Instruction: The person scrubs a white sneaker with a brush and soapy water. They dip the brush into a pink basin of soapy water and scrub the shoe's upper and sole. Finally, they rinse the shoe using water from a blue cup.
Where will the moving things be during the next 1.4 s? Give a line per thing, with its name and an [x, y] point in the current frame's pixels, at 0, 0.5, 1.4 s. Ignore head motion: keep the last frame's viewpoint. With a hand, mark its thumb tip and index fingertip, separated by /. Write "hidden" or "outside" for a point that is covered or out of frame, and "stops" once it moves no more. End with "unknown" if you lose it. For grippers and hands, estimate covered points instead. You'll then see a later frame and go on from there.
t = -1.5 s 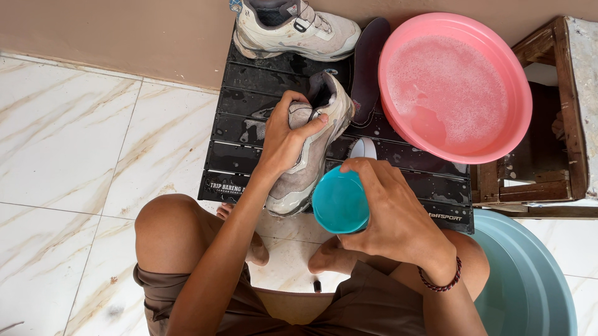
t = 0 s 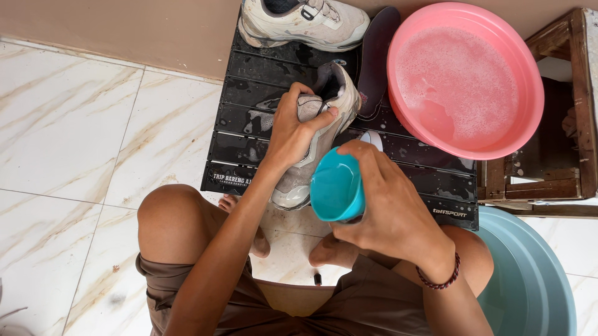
blue plastic cup: [339, 187] [337, 194] [413, 176]
left hand: [334, 111]/[316, 101] [339, 116]/[318, 105] [333, 104]/[300, 99]
right hand: [338, 225]/[341, 156] [332, 241]/[327, 167] [404, 213]/[416, 171]

